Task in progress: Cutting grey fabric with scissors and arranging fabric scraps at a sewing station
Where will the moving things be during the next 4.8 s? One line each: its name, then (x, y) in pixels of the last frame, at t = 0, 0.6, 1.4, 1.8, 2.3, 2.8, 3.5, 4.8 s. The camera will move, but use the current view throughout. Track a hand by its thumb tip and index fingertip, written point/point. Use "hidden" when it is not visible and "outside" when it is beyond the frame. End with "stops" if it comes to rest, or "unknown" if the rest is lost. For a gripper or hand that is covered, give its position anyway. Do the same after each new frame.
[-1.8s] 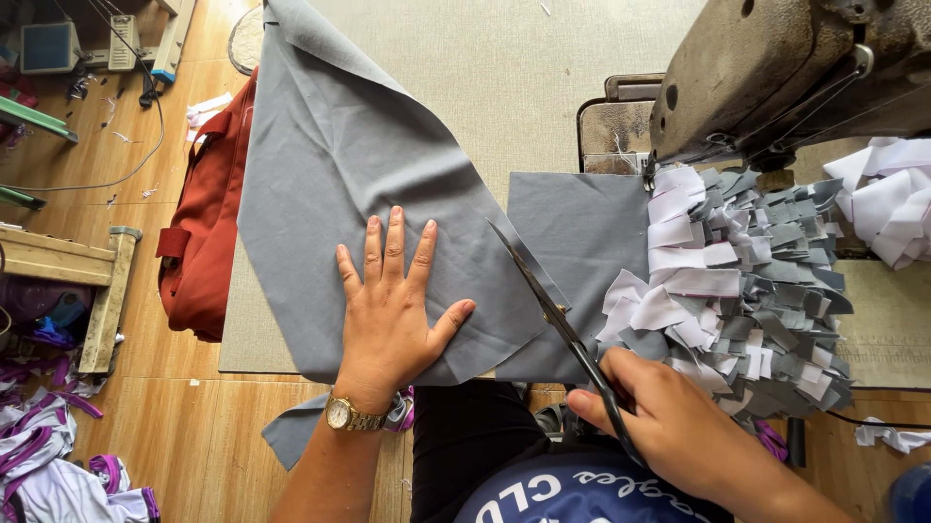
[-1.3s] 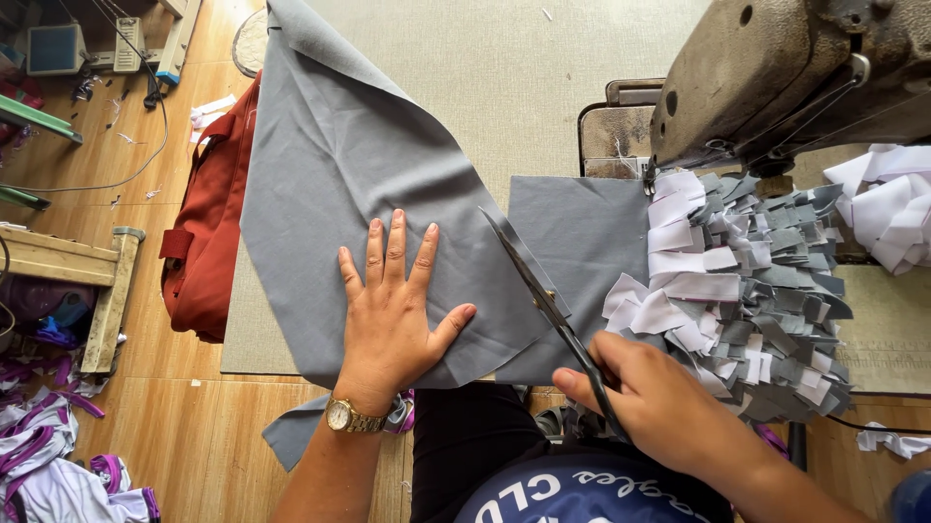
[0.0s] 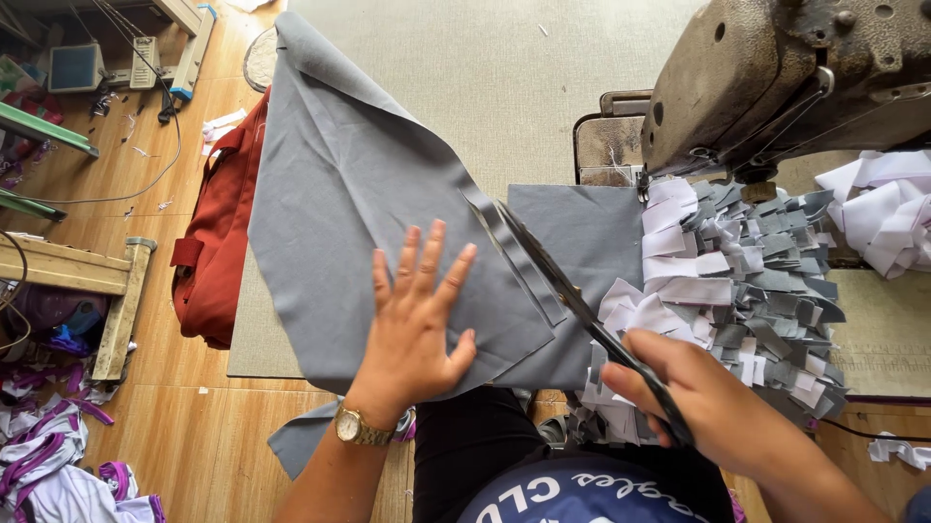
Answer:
black-handled scissors: (573, 301) (521, 215) (567, 330) (577, 370) (582, 379) (579, 389) (579, 395) (624, 381)
large grey fabric piece: (378, 225) (392, 244) (379, 279) (374, 266) (396, 260) (396, 262) (384, 233) (363, 241)
left hand: (475, 334)/(471, 247) (391, 214)/(397, 196) (486, 335)/(471, 282) (435, 282)/(431, 252) (379, 83)/(313, 33) (320, 60)/(301, 68) (350, 42)/(342, 21) (487, 318)/(454, 243)
right hand: (601, 372)/(644, 390) (540, 306)/(563, 286) (612, 441)/(637, 427) (628, 454)/(667, 444) (644, 454)/(664, 453) (641, 449)/(673, 443) (641, 427)/(681, 420) (662, 481)/(686, 484)

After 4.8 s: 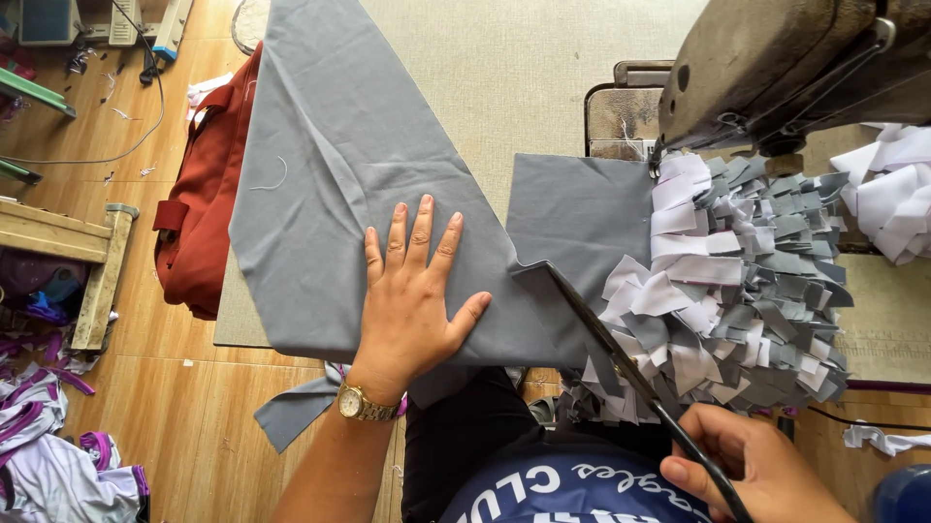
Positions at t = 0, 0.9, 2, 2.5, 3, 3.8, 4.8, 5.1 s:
black-handled scissors: (626, 365) (568, 346) (537, 308) (524, 279) (511, 252) (487, 215) (661, 340) (717, 358)
left hand: (491, 296)/(460, 217) (501, 303)/(452, 213) (503, 306)/(442, 211) (502, 305)/(440, 211) (504, 305)/(443, 211) (503, 302)/(449, 212) (441, 327)/(448, 253) (475, 305)/(492, 243)
right hand: (661, 465)/(685, 468) (590, 432)/(622, 442) (543, 395)/(600, 404) (521, 358)/(586, 371) (503, 324)/(568, 338) (476, 268)/(539, 284) (682, 442)/(706, 438) (715, 428)/(747, 435)

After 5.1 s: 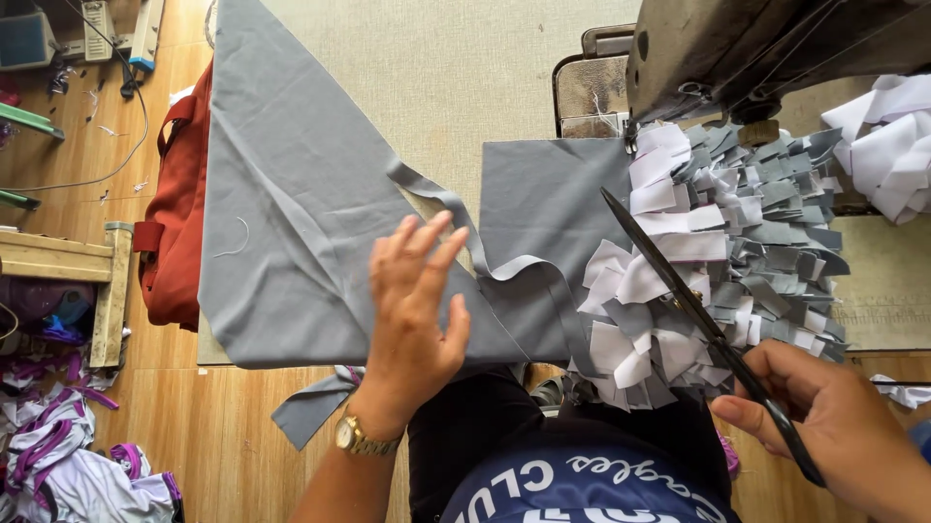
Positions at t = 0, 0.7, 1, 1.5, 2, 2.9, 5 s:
black-handled scissors: (713, 334) (606, 303) (454, 240) (414, 230) stops
large grey fabric piece: (323, 218) (320, 224) (312, 228) (312, 228) (312, 228) (333, 259) (311, 220)
grey and white rag mat: (678, 250) (678, 250) (678, 250) (678, 250) (678, 250) (682, 280) (739, 246)
left hand: (456, 301)/(465, 237) (347, 362)/(349, 359) (324, 369)/(344, 339) (590, 469)/(603, 438) (554, 377)/(560, 367) (597, 517)/(580, 436) unknown
right hand: (717, 405)/(751, 409) (614, 393)/(639, 381) (463, 316)/(512, 314) (442, 344)/(460, 304) (633, 372)/(635, 365) (606, 469)/(608, 421) unknown

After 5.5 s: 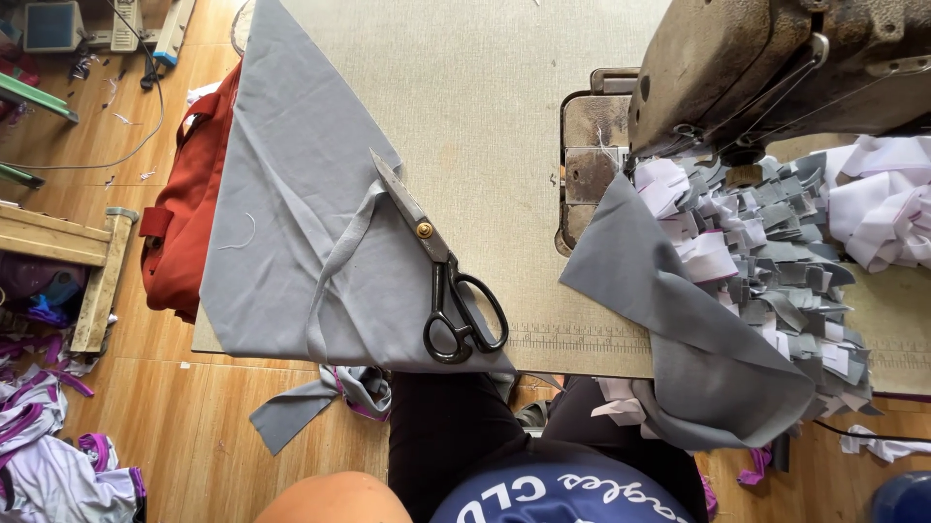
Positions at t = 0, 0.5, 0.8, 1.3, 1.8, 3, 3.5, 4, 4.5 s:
black-handled scissors: (426, 232) (426, 232) (426, 232) (561, 274) (637, 296) (562, 325) (559, 336) (559, 332) (559, 319)
large grey fabric piece: (320, 218) (320, 218) (320, 218) (359, 211) (375, 199) (374, 215) stops

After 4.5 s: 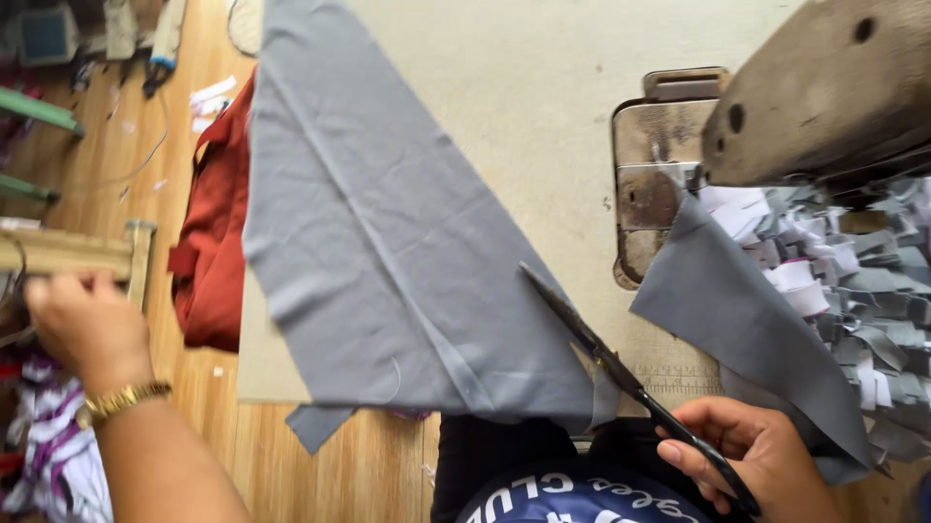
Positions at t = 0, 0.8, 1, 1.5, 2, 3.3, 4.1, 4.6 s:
black-handled scissors: (608, 360) (618, 371) (617, 369) (632, 372) (681, 472) (611, 393) (614, 394) (628, 406)
left hand: (108, 289)/(117, 274) (224, 476)/(232, 461) (242, 499)/(219, 467) (566, 455)/(604, 445) (548, 360)/(516, 298) (568, 387)/(515, 316) (501, 327)/(443, 270) (538, 366)/(479, 306)
right hand: (660, 449)/(665, 439) (662, 440)/(669, 431) (662, 436)/(669, 431) (675, 440)/(688, 428) outside (639, 472)/(657, 475) (639, 478)/(665, 478) (655, 494)/(678, 491)

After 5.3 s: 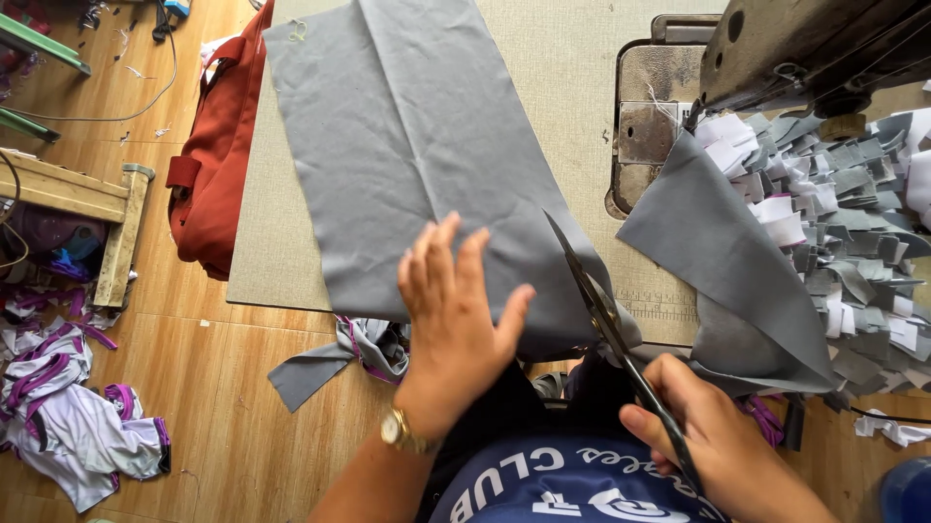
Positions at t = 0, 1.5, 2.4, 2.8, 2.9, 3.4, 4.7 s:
large grey fabric piece: (422, 182) (431, 193) (435, 203) (435, 205) (436, 206) (440, 219) (460, 250)
left hand: (525, 288)/(482, 230) (531, 302)/(479, 233) (512, 255)/(446, 191) (510, 254)/(446, 192) (510, 255)/(446, 193) (530, 285)/(463, 218) (536, 285)/(478, 212)
right hand: (623, 409)/(648, 413) (620, 408)/(644, 415) (620, 429)/(650, 422) (609, 410)/(630, 416) (614, 414)/(635, 421) (606, 397)/(608, 404) (611, 400)/(621, 409)

